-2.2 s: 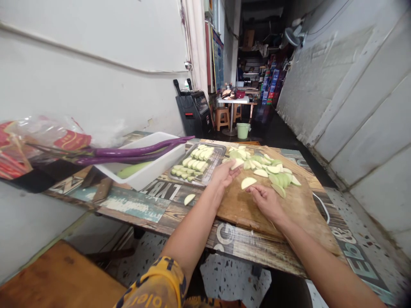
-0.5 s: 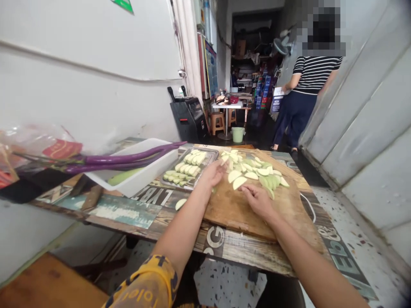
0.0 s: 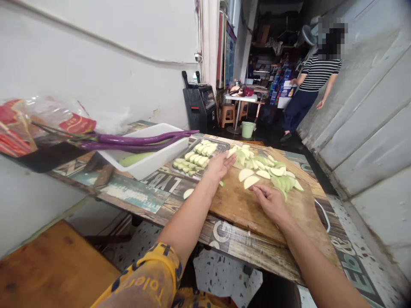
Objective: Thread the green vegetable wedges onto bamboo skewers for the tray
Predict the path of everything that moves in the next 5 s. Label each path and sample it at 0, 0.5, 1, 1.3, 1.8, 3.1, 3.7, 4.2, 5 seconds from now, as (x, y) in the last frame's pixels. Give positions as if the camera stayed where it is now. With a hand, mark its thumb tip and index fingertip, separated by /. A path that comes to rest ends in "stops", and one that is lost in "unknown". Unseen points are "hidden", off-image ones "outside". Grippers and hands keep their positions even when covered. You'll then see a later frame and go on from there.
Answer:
bamboo skewer: (255, 189) (256, 190) (256, 190) (259, 189) (274, 180) (269, 182) (258, 188) (253, 188) (252, 190)
green vegetable wedge: (250, 181) (251, 182) (252, 181) (254, 180) (273, 171) (267, 172) (253, 179) (249, 181) (248, 183)
green vegetable wedge: (245, 175) (246, 175) (247, 174) (250, 172) (272, 163) (266, 165) (248, 172) (244, 173) (243, 175)
green vegetable wedge: (232, 152) (233, 154) (238, 156) (245, 160) (270, 156) (263, 158) (244, 164) (239, 166) (239, 168)
green vegetable wedge: (188, 193) (188, 193) (188, 193) (188, 193) (188, 193) (190, 192) (234, 153) (229, 154) (231, 155)
left hand: (228, 152)/(228, 152) (232, 152)/(230, 152) (235, 155)/(234, 155) (244, 160)/(242, 159) unknown
right hand: (254, 188)/(249, 189) (255, 188)/(248, 189) (255, 188)/(250, 190) (257, 186)/(251, 187) (274, 178)/(267, 177) (269, 180)/(262, 179) (259, 187)/(251, 187) (254, 188)/(247, 188) (253, 189)/(245, 191)

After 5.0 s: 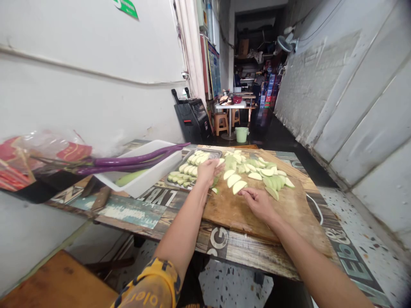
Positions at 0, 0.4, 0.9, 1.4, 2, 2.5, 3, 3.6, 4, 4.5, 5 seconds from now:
bamboo skewer: (243, 192) (243, 193) (242, 194) (242, 193) (246, 189) (246, 188) (245, 191) (245, 190) (245, 189) (245, 189) (253, 182)
green vegetable wedge: (239, 187) (238, 187) (238, 188) (238, 187) (242, 183) (242, 182) (241, 185) (242, 185) (242, 184) (242, 184) (251, 177)
green vegetable wedge: (233, 180) (233, 180) (233, 181) (234, 180) (237, 176) (236, 176) (236, 179) (236, 178) (237, 177) (237, 177) (247, 169)
green vegetable wedge: (229, 174) (228, 173) (229, 174) (230, 174) (233, 170) (232, 170) (231, 172) (232, 172) (233, 172) (233, 172) (244, 161)
green vegetable wedge: (220, 162) (221, 161) (224, 162) (225, 163) (229, 163) (228, 164) (227, 165) (228, 166) (228, 166) (228, 166) (240, 155)
left hand: (220, 159)/(218, 161) (221, 159)/(217, 161) (224, 161)/(221, 162) (226, 163)/(222, 164) (228, 162)/(227, 162) (227, 161)/(230, 163) (228, 163)/(229, 164) (229, 163)/(229, 164) (230, 164)/(230, 165) (229, 165)/(230, 165) (224, 162)/(230, 167)
right hand: (243, 192)/(237, 195) (242, 193)/(236, 196) (240, 194)/(235, 198) (241, 193)/(236, 197) (245, 190)/(240, 191) (244, 190)/(240, 189) (244, 192)/(240, 191) (244, 192)/(239, 192) (244, 190)/(240, 190) (244, 191)/(239, 191) (250, 185)/(247, 184)

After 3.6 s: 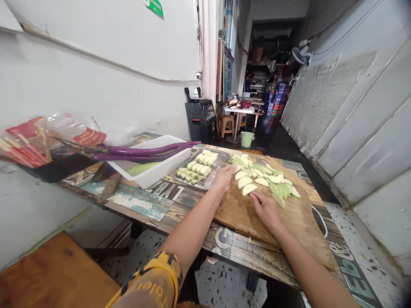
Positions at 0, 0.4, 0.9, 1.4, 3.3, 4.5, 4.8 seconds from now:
bamboo skewer: (252, 194) (252, 194) (252, 193) (262, 188) (217, 189) (217, 189) hidden
green vegetable wedge: (249, 189) (250, 188) (250, 187) (260, 182) (220, 185) (220, 185) hidden
green vegetable wedge: (244, 181) (245, 181) (245, 181) (256, 173) (222, 180) (222, 180) hidden
green vegetable wedge: (240, 175) (241, 175) (241, 175) (254, 166) (224, 176) (224, 176) hidden
green vegetable wedge: (237, 169) (238, 169) (238, 169) (250, 159) (227, 172) (227, 172) hidden
bamboo skewer: hidden hidden hidden hidden hidden (286, 152) (262, 167)
green vegetable wedge: hidden hidden hidden hidden hidden (261, 182) (244, 171)
left hand: (239, 166)/(239, 167) (240, 167)/(240, 168) (239, 168)/(239, 168) (234, 164)/(239, 169) (257, 196)/(252, 202) (262, 186)/(260, 184) (244, 168)/(241, 167)
right hand: (252, 195)/(246, 196) (252, 194)/(248, 194) (252, 194)/(247, 194) (259, 189)/(255, 189) unknown

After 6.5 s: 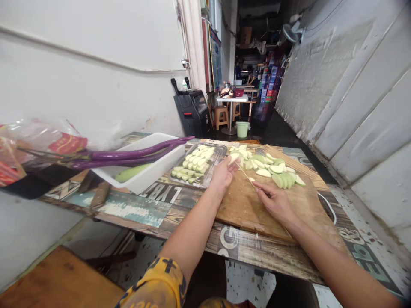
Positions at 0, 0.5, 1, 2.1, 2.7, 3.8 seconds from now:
bamboo skewer: (256, 186) (256, 186) (257, 188) (258, 192) (267, 200) (260, 189)
green vegetable wedge: (234, 157) (235, 158) (238, 160) (240, 164) (242, 165) (249, 167)
left hand: (231, 157)/(233, 156) (233, 157)/(234, 157) (236, 158)/(236, 158) (239, 159)/(240, 160) (240, 161)/(241, 161) (249, 163)/(250, 165)

